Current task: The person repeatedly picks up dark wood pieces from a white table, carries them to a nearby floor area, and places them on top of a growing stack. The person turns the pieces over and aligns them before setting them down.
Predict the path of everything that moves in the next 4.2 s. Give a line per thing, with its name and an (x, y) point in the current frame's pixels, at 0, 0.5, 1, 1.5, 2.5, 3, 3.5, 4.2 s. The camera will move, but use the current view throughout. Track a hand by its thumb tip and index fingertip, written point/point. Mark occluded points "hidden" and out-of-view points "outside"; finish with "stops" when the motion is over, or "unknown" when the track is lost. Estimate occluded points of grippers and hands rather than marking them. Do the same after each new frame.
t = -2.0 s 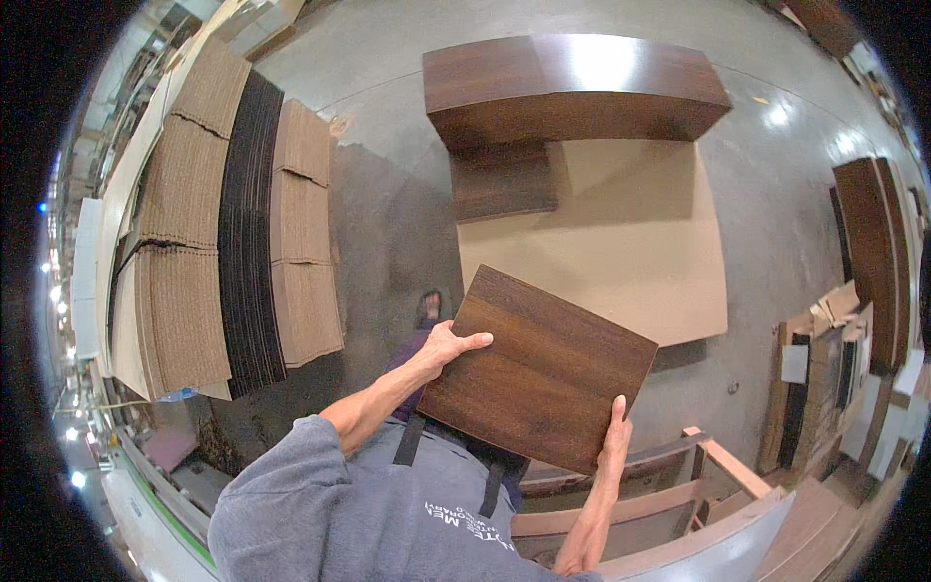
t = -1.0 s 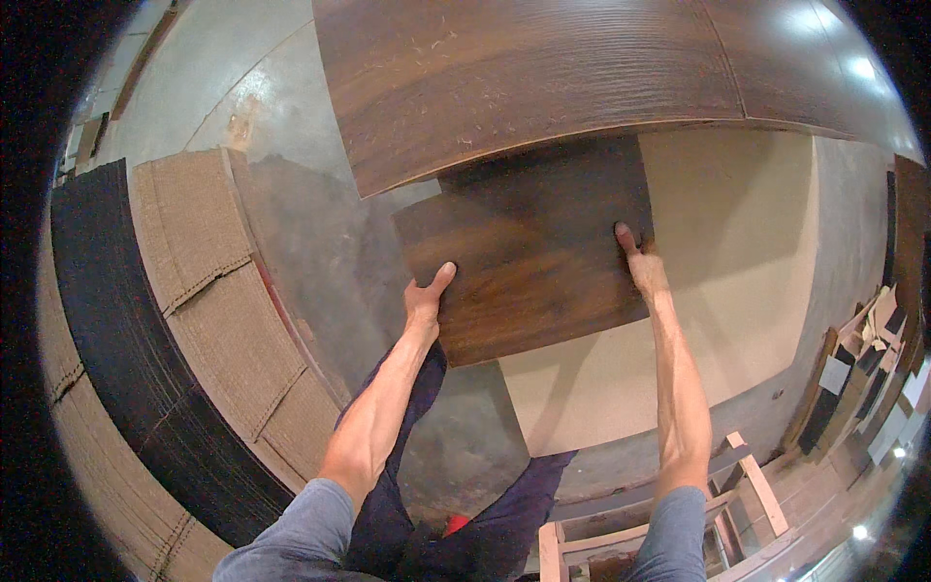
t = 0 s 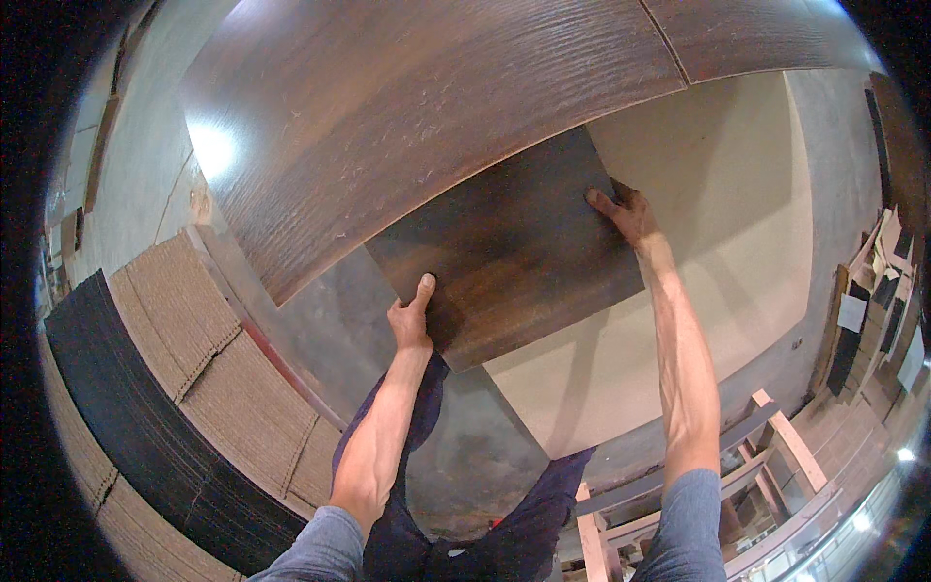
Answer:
bundle of dark wood panels: (506, 250) (511, 249) (542, 234) (538, 226) (504, 219) (504, 219) (504, 219) (567, 242)
left hand: (426, 279)/(424, 280) (437, 270)/(430, 268) (451, 283)/(405, 291) (463, 301)/(431, 292) (531, 443)/(502, 421) (518, 449)/(491, 432) (460, 372)/(434, 355) (447, 254)/(448, 242)
right hand: (590, 195)/(602, 182) (591, 182)/(606, 183) (601, 310)/(589, 311) (531, 308)/(519, 293) (601, 458)/(589, 450) (643, 453)/(631, 445) (642, 421)/(625, 410) (666, 192)/(664, 166)

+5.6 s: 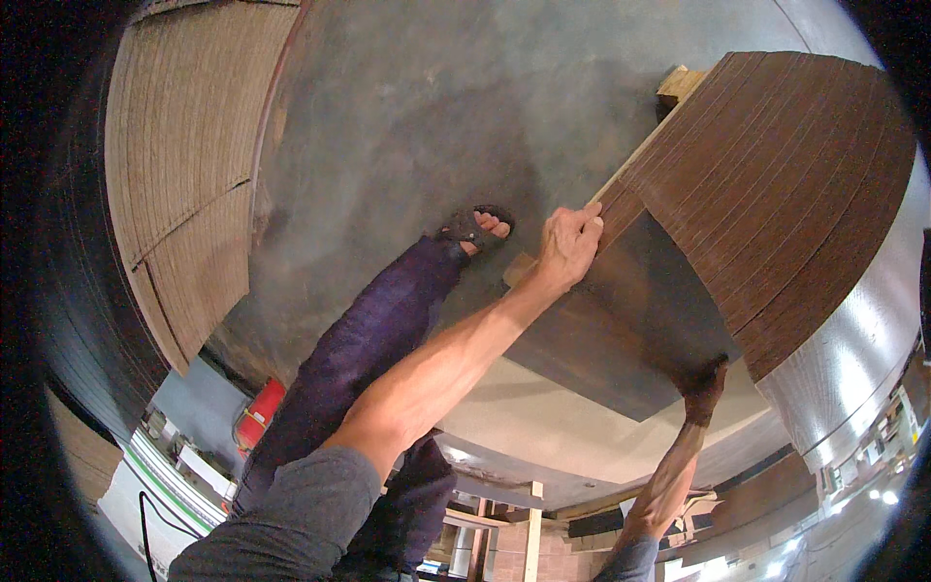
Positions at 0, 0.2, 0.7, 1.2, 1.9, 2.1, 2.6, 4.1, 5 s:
left hand: (599, 217)/(596, 210) (601, 211)/(594, 225) (633, 269)/(609, 206) (623, 256)/(612, 212) (419, 324)/(392, 263) (266, 417)/(260, 413) (436, 563)/(445, 544) outside outside
right hand: (727, 363)/(711, 342) (726, 361)/(711, 341) (724, 361)/(712, 342) (714, 389)/(705, 364) (587, 425)/(584, 383) (455, 517)/(465, 483) (419, 579)/(421, 570) outside outside

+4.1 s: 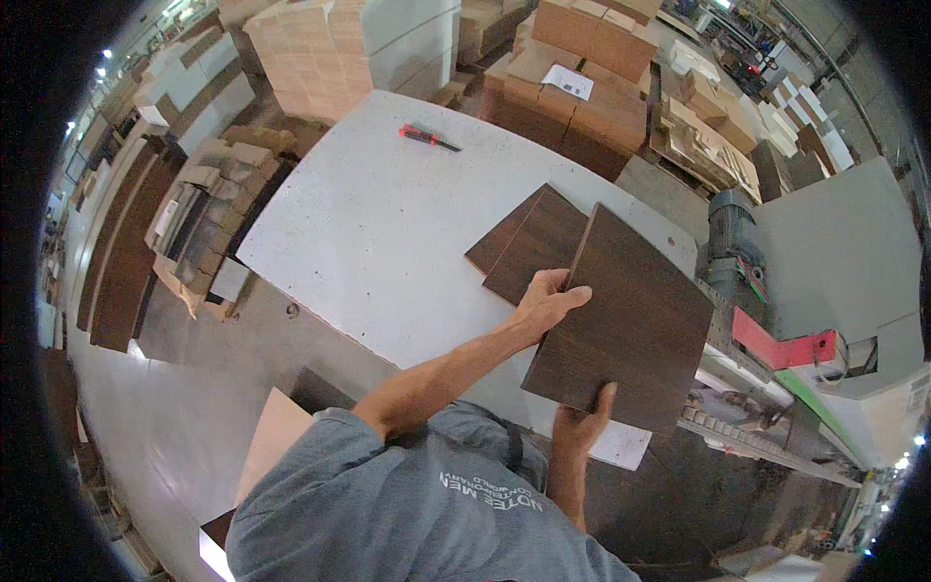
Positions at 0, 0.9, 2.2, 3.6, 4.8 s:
dark wood panel: (623, 323) (552, 319) (541, 283) (507, 253) hidden
dark wood panel: hidden hidden (707, 351) (630, 387) (522, 283)
left hand: (590, 292)/(590, 293) (479, 289)/(489, 252) (476, 226)/(472, 213) (550, 367)/(568, 351) (460, 232)/(453, 223)
right hand: (606, 386)/(599, 367) (643, 310)/(638, 290) (604, 385)/(597, 381) (693, 346)/(679, 323) (586, 379)/(576, 372)

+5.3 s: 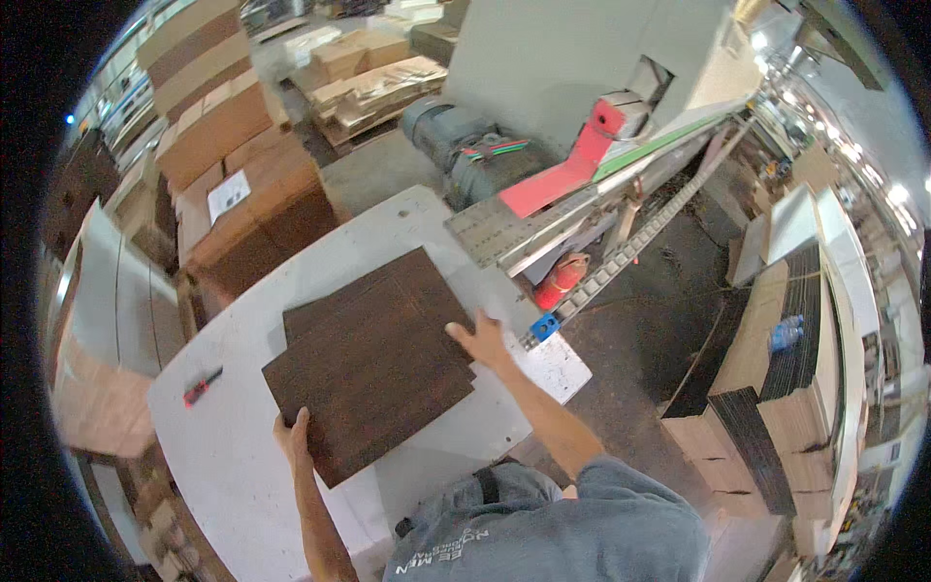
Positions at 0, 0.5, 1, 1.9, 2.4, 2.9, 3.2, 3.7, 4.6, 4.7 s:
dark wood panel: (371, 390) (376, 376) (357, 493) (353, 439) hidden hidden hidden hidden hidden hidden
stack of dark wood panels: (375, 349) (381, 363) (332, 495) (316, 456) (366, 463) (361, 462) (365, 457) (356, 451) (553, 578) outside
left hand: (306, 411)/(297, 407) (321, 399)/(309, 394) (331, 545)/(329, 553) (342, 543)/(306, 539) (377, 521)/(308, 540) (370, 528)/(322, 531) (376, 528)/(337, 530) (373, 513)/(344, 524) outside outside
right hand: (448, 333)/(478, 310) (422, 351)/(453, 324) (368, 440)/(372, 407) (380, 343)/(380, 315) (427, 343)/(390, 314) (420, 350)/(390, 328) (427, 350)/(393, 332) (409, 354)/(388, 333) (489, 542)/(451, 517) (505, 569)/(468, 545)

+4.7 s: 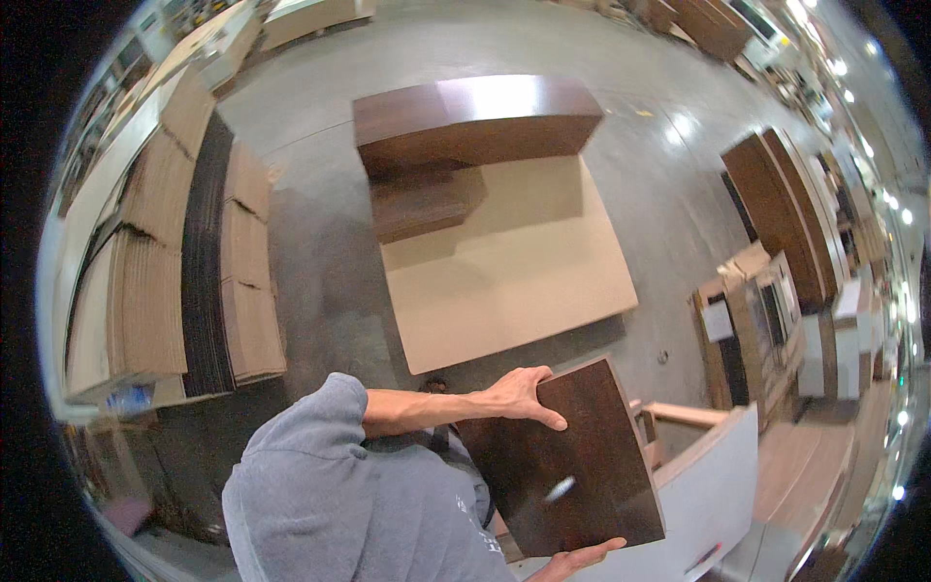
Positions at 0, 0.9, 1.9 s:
stack of dark wood panels: (564, 463) (488, 286) (397, 202)
left hand: (558, 426)/(550, 385) (447, 266)/(425, 270) (365, 197)/(361, 209)
right hand: (621, 541)/(615, 526) (572, 274)/(562, 286) (436, 178)/(448, 191)

